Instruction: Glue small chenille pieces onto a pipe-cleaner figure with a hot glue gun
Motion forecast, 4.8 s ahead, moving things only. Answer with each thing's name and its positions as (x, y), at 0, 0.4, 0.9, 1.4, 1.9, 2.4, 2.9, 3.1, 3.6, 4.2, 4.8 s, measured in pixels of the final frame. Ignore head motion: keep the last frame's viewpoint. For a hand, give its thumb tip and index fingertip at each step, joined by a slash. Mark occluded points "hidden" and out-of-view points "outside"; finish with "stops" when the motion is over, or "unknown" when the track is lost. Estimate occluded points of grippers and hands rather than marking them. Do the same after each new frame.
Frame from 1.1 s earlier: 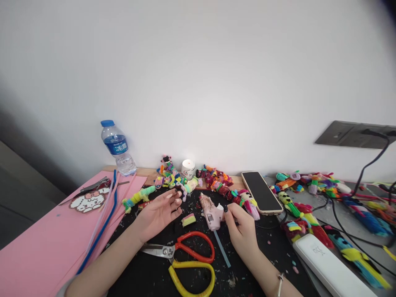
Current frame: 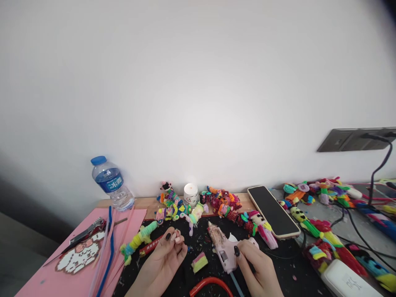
short purple chenille piece: hidden hidden hidden hidden hidden hidden hidden hidden (169, 265) (168, 260) (190, 260)
left hand: (177, 239)/(171, 232) (178, 236)/(174, 229) (171, 228)/(166, 231) (170, 226)/(166, 230) (169, 226)/(164, 237) (176, 237)/(172, 246) (177, 237)/(175, 249) (175, 239)/(171, 249) (178, 243)/(173, 253) (167, 260)/(164, 261) (191, 248)/(188, 240)
right hand: (238, 252)/(240, 267) (239, 254)/(239, 268) (239, 253)/(237, 270) (244, 250)/(243, 266) (243, 251)/(249, 273) (241, 253)/(248, 275) (241, 251)/(250, 272) (242, 251)/(251, 273) (239, 248)/(240, 265) (241, 241)/(241, 255) (239, 260)/(228, 240)

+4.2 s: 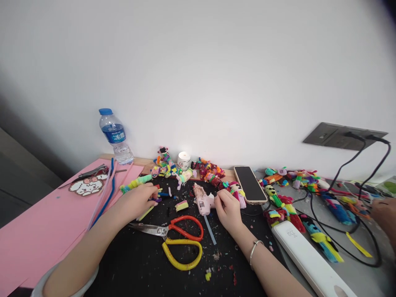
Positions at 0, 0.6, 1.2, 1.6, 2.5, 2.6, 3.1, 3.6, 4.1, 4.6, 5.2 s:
pink hot glue gun: (202, 200) (202, 201) (211, 195) (214, 196) (215, 196) (215, 196) (215, 195) (215, 199) (210, 201) stops
pink and yellow striped chenille piece: (182, 205) (182, 205) (182, 205) (182, 205) (181, 209) (181, 209) (186, 192) (181, 195) stops
short purple chenille piece: (158, 198) (175, 196) (183, 198) (183, 196) (186, 202) (187, 201) (183, 181) (180, 183) (185, 193) stops
left hand: (157, 199)/(155, 200) (178, 190)/(176, 188) (184, 196)/(182, 194) (182, 193)/(178, 189) (186, 212)/(192, 200) (184, 211)/(191, 199) (183, 189)/(187, 182) (180, 190)/(180, 189) (187, 197)/(185, 188) (188, 202)/(186, 189) (185, 201)/(184, 188)
right hand: (218, 195)/(215, 204) (213, 209)/(208, 196) (211, 202)/(209, 195) (210, 201)/(209, 198) (211, 201)/(209, 198) (211, 201)/(209, 199) (211, 200)/(209, 199) (208, 203)/(208, 204) (205, 205)/(208, 208) stops

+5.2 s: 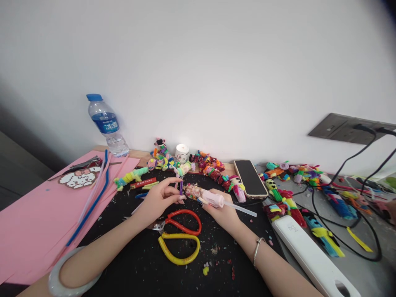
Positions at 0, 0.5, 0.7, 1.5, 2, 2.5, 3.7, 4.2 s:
pink hot glue gun: (207, 196) (207, 198) (207, 198) (207, 198) (208, 197) (208, 196) (201, 192) (202, 189)
short purple chenille piece: (181, 188) (180, 187) (180, 187) (179, 186) (181, 189) (181, 189) (167, 175) (172, 182)
left hand: (183, 195)/(182, 181) (181, 194)/(180, 181) (181, 194)/(180, 180) (180, 192)/(179, 179) (183, 196)/(182, 182) (183, 197)/(183, 183) (169, 180)/(167, 169) (171, 188)/(176, 177)
right hand: (202, 202)/(205, 205) (202, 204)/(207, 206) (201, 203)/(208, 207) (201, 204)/(207, 206) (203, 203)/(209, 205) (203, 202)/(210, 206) (217, 200)/(210, 184) (217, 195)/(211, 185)

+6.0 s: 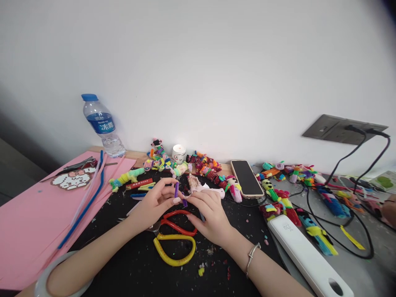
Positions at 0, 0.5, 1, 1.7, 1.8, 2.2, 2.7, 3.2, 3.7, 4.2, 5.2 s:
short purple chenille piece: (176, 190) (178, 192) (182, 200) (183, 207) (183, 207) (184, 210) (184, 213) (185, 214) (185, 216) (185, 216) (188, 207)
short purple chenille piece: (184, 203) (192, 194) (187, 207) (188, 212) (188, 212) (187, 214) (187, 217) (186, 217) (186, 218) (186, 218) (188, 209)
left hand: (179, 197)/(178, 184) (180, 199)/(179, 186) (182, 209)/(184, 195) (181, 217)/(186, 202) (181, 217)/(187, 202) (181, 220)/(189, 205) (178, 224)/(189, 209) (179, 225)/(190, 209) (179, 225)/(193, 211) (182, 224)/(191, 219) (184, 208)/(184, 212)
right hand: (190, 213)/(186, 201) (201, 202)/(194, 201) (197, 206)/(191, 207) (195, 210)/(195, 209) (195, 211)/(194, 209) (193, 212)/(195, 211) (193, 214)/(195, 213) (192, 215)/(194, 213) (192, 213)/(196, 211) (192, 212)/(195, 208) (193, 206)/(194, 211)

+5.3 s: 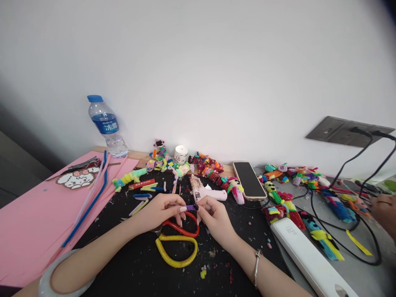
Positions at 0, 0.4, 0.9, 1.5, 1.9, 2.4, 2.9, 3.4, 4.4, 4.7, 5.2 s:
right hand: (195, 206)/(197, 211) (197, 203)/(198, 210) (196, 206)/(196, 211) (197, 208)/(194, 211) (194, 211)/(191, 209) (194, 210)/(190, 210) (193, 211)/(190, 212) (194, 211)/(190, 214) (194, 211)/(190, 211) stops

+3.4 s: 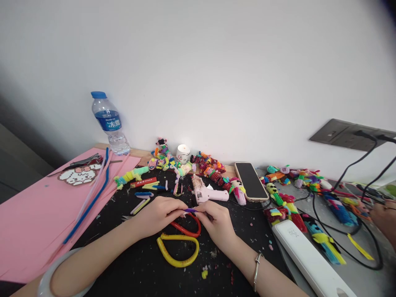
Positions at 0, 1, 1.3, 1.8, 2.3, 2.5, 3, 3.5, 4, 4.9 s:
short purple chenille piece: (190, 210) (190, 208) (189, 206) (189, 206) (190, 207) (190, 207) (196, 199) stops
short purple chenille piece: (191, 211) (191, 210) (190, 207) (191, 207) (191, 207) (191, 207) (197, 199) stops
left hand: (184, 211)/(189, 212) (184, 209)/(189, 209) (183, 206)/(187, 206) (185, 207)/(190, 206) (187, 208)/(190, 211) (188, 208)/(190, 210) (184, 194)/(180, 196) (176, 187)/(179, 182) (177, 189)/(177, 184) (179, 190)/(174, 189)
right hand: (197, 211)/(192, 213) (197, 211)/(193, 211) (199, 208)/(193, 209) (198, 209)/(192, 210) (197, 212)/(192, 214) (197, 212)/(193, 214) (203, 207)/(197, 207) stops

